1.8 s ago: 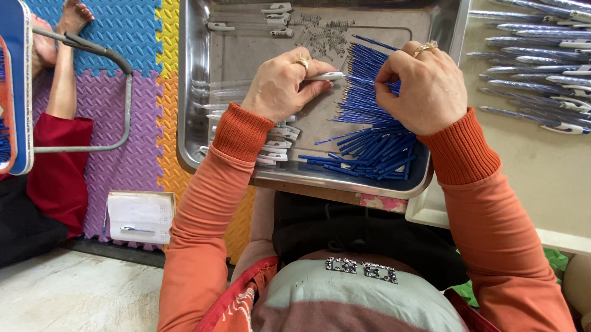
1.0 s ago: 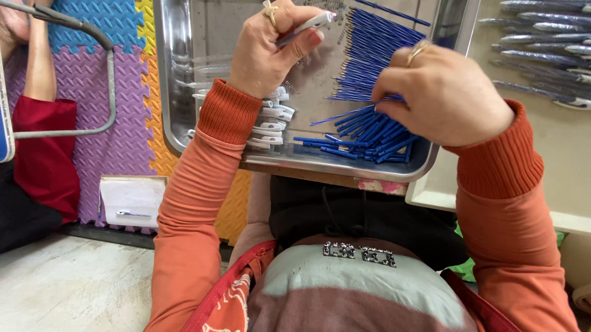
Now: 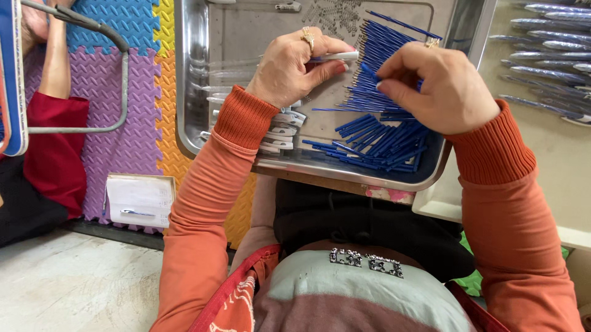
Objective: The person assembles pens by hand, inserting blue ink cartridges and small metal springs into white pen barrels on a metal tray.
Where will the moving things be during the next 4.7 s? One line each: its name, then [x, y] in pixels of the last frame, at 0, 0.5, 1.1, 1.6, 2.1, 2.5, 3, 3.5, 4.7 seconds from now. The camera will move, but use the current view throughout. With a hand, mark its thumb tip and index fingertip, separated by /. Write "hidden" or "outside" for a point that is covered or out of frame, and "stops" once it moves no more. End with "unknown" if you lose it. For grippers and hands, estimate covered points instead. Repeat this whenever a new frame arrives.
clear pen barrel with white clip: [332, 57] [332, 57] [342, 48] [350, 53] [365, 43] [374, 40] hidden hidden hidden
blue pen plunger tube: [371, 73] [371, 63] [391, 34] [393, 39] [408, 29] hidden hidden hidden hidden
left hand: [344, 66]/[351, 48] [344, 64]/[352, 46] [336, 59]/[357, 27] [345, 63]/[359, 46] [343, 56]/[356, 34] [342, 55]/[357, 42] [296, 4]/[304, 6] [282, 20]/[271, 6] [289, 9]/outside
right hand: [383, 86]/[383, 78] [391, 69]/[384, 66] [411, 27]/[422, 25] [401, 31]/[407, 29] [404, 24]/[405, 28] [414, 19]/[416, 24] unknown

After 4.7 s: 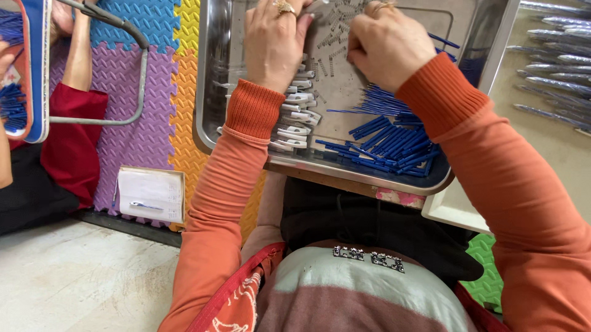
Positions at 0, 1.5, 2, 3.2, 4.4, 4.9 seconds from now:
clear pen barrel with white clip: [314, 6] [339, 12] [340, 36] [351, 33] stops
thin blue ink cartridge: hidden hidden hidden [423, 48] [397, 24] hidden
left hand: [311, 15]/[304, 2] [334, 31]/[344, 2] [340, 38]/[343, 43] [344, 41]/[357, 20] [347, 45]/[365, 25] [351, 43]/[366, 22]
right hand: [353, 48]/[361, 49] [394, 50]/[402, 50] [371, 136]/[373, 126] [422, 49]/[428, 57] [405, 36]/[404, 23] [412, 42]/[421, 15]

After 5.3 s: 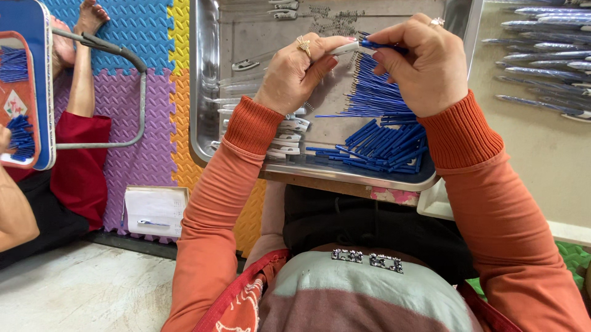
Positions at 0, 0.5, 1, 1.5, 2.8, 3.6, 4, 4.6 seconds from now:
clear pen barrel with white clip: [338, 51] [343, 52] [343, 53] [344, 54] [353, 43] stops
blue pen plunger tube: [379, 45] [374, 42] [374, 42] [370, 43] [389, 27] [394, 25] [392, 27] [391, 30]
right hand: [378, 52]/[373, 44] [389, 33]/[384, 18] [379, 36]/[386, 34] [378, 40]/[382, 36] [400, 22]/[403, 18] [401, 23]/[402, 21] [400, 19]/[406, 22] [399, 18]/[412, 27]

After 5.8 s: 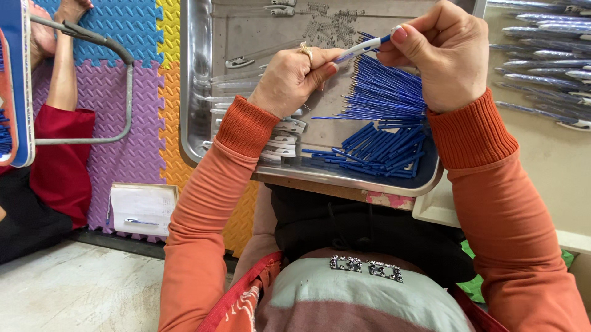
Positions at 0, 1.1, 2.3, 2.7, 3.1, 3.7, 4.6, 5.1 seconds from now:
blue pen plunger tube: [388, 38] [405, 25] [385, 48] [384, 40] hidden hidden hidden hidden
left hand: [335, 66]/[347, 52] [333, 59]/[338, 50] [337, 63]/[351, 69] [339, 68]/[355, 55] [339, 72]/[357, 62] [340, 73]/[359, 65] [339, 63]/[355, 62] [337, 51]/[341, 51]
right hand: [392, 28]/[404, 37] [413, 19]/[424, 16] [373, 53]/[380, 46] [386, 31]/[386, 39] [377, 43]/[378, 45] [373, 45]/[380, 59] [384, 37]/[383, 50] unknown

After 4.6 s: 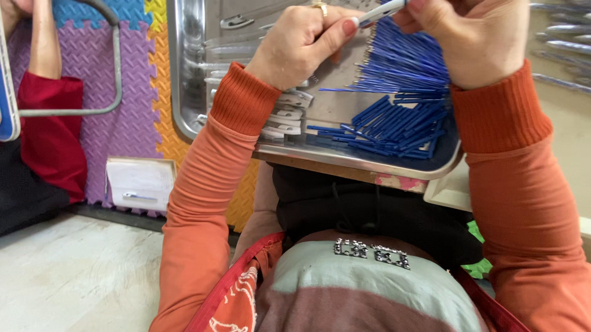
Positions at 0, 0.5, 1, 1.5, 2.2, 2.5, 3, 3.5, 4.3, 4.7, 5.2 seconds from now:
clear pen barrel with white clip: hidden hidden hidden hidden outside outside [356, 3] [356, 5] outside outside [350, 7]
left hand: [354, 25]/[373, 25] [352, 11]/[356, 11] outside outside outside outside outside/[353, 0] outside/[355, 6] outside outside [341, 11]/outside

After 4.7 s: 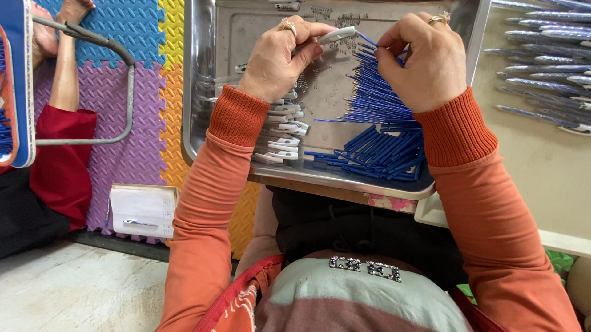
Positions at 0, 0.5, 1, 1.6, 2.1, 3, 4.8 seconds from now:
clear pen barrel with white clip: [329, 38] [340, 53] [340, 49] [341, 44] [344, 46] [352, 59] [382, 48]
blue pen plunger tube: hidden hidden hidden [383, 82] [381, 52] [398, 50] [420, 42]
left hand: [320, 44]/[332, 30] [332, 56]/[346, 41] [329, 47]/[322, 50] [333, 51]/[346, 34] [333, 53]/[349, 38] [346, 67]/[363, 48] [349, 60]/[360, 48]
right hand: [385, 51]/[387, 50] [375, 48]/[364, 38] [383, 125]/[375, 120] [384, 82]/[382, 76] [399, 62]/[388, 54] [408, 47]/[420, 48] [433, 28]/[425, 43]

